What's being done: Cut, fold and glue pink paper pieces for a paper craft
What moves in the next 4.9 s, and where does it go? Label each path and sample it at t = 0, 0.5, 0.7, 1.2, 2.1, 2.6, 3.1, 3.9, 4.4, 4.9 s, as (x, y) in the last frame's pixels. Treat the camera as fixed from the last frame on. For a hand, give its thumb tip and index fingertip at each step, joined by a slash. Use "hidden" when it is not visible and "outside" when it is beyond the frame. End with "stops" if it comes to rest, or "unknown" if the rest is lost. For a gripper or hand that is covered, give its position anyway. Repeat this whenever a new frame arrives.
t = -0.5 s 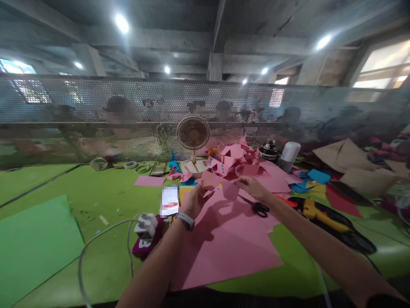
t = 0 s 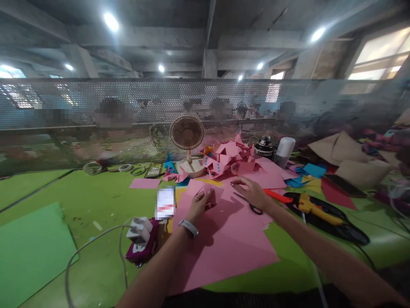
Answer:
yellow hot glue gun: (315, 210) (315, 210) (309, 203) (315, 182) (228, 182) (228, 184) (228, 186) (228, 186) hidden hidden
small pink paper strip: (205, 190) (193, 187) (192, 187) (193, 190) (209, 191) stops
left hand: (213, 191)/(214, 193) (204, 187)/(202, 186) (205, 188)/(202, 186) (202, 188)/(200, 188) (210, 190)/(208, 194) (209, 190)/(209, 191) stops
right hand: (236, 187)/(233, 186) (326, 214)/(320, 204) (318, 213)/(313, 202) (301, 199)/(296, 195) (226, 190)/(228, 198) (226, 192)/(228, 200) (225, 197)/(227, 197) (225, 197)/(226, 196) unknown

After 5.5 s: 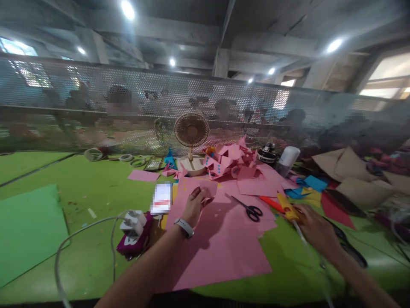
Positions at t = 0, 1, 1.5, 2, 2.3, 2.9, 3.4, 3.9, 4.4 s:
yellow hot glue gun: (288, 209) (302, 223) stops
small pink paper strip: (200, 189) (180, 177) (179, 179) (179, 180) (181, 182) (188, 182) stops
left hand: (207, 189)/(206, 191) (188, 177)/(186, 180) (185, 177)/(184, 181) (184, 178)/(185, 182) (192, 181)/(191, 183) (200, 184)/(199, 183) (200, 185)/(196, 184) (195, 184)/(197, 181) (197, 184)/(199, 181)
right hand: (293, 217)/(291, 208) (208, 190)/(207, 191) (194, 190)/(194, 185) (200, 186)/(200, 188) (202, 186)/(202, 189) (201, 180)/(201, 181) stops

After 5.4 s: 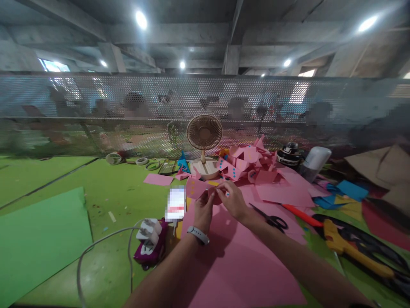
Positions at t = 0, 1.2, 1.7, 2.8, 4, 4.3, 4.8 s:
left hand: (216, 193)/(216, 190) (217, 193)/(217, 191) (217, 194)/(217, 191) (219, 194)/(219, 195) (216, 193)/(217, 201) (217, 192)/(217, 200) (215, 193)/(217, 194)

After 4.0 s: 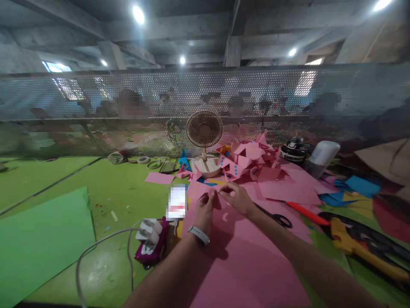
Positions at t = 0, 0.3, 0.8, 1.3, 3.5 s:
yellow hot glue gun: (352, 245) (352, 245) (352, 245) (352, 245) (264, 192)
left hand: (216, 192)/(217, 200) (217, 192)/(218, 199) (215, 192)/(217, 193) (214, 190)/(216, 189) (218, 192)/(216, 195)
right hand: (221, 192)/(220, 192) (220, 193)/(219, 192) (221, 193)/(218, 185) (222, 190)/(221, 184) (257, 203)/(253, 198)

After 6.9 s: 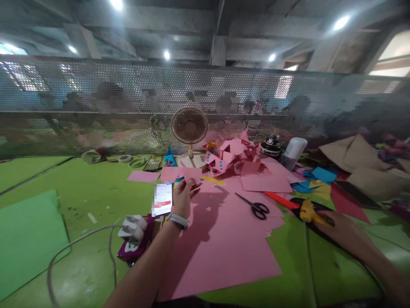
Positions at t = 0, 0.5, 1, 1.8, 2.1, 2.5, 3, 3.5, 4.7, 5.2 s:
small pink paper strip: (181, 175) (175, 173) (174, 175) (191, 176) (193, 179) (195, 179) (196, 180) (196, 180) (195, 183) (194, 185)
left hand: (194, 180)/(193, 182) (188, 177)/(187, 179) (186, 178)/(185, 181) (205, 186)/(203, 189) (207, 186)/(205, 187) (208, 187)/(207, 188) (210, 189)/(208, 191) (209, 188)/(206, 192) (210, 188)/(209, 195) (211, 190)/(211, 191)
right hand: (316, 221)/(318, 215) (213, 188)/(212, 190) (189, 189)/(188, 185) (212, 182)/(211, 185) (211, 184)/(210, 186) (212, 185)/(211, 187) (212, 186)/(211, 189) (216, 180)/(216, 179) (214, 182)/(212, 184) (213, 182)/(211, 184)

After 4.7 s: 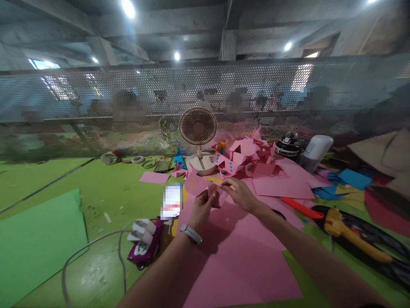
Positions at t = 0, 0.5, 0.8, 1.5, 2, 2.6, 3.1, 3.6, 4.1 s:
yellow hot glue gun: (345, 230) (345, 230) (345, 230) (345, 230) (345, 230) (340, 227) (315, 212) (286, 194) (244, 200)
left hand: (219, 193)/(218, 200) (220, 195)/(220, 196) (220, 194)/(221, 194) (216, 193)/(215, 195) (213, 192)/(212, 193) (214, 193)/(212, 192) (213, 192)/(212, 192) (214, 193)/(212, 194) (217, 194)/(214, 195)
right hand: (223, 186)/(221, 188) (222, 186)/(220, 188) (222, 186)/(220, 188) (230, 176)/(227, 176) (314, 155)/(310, 152) (351, 241)/(343, 229) unknown

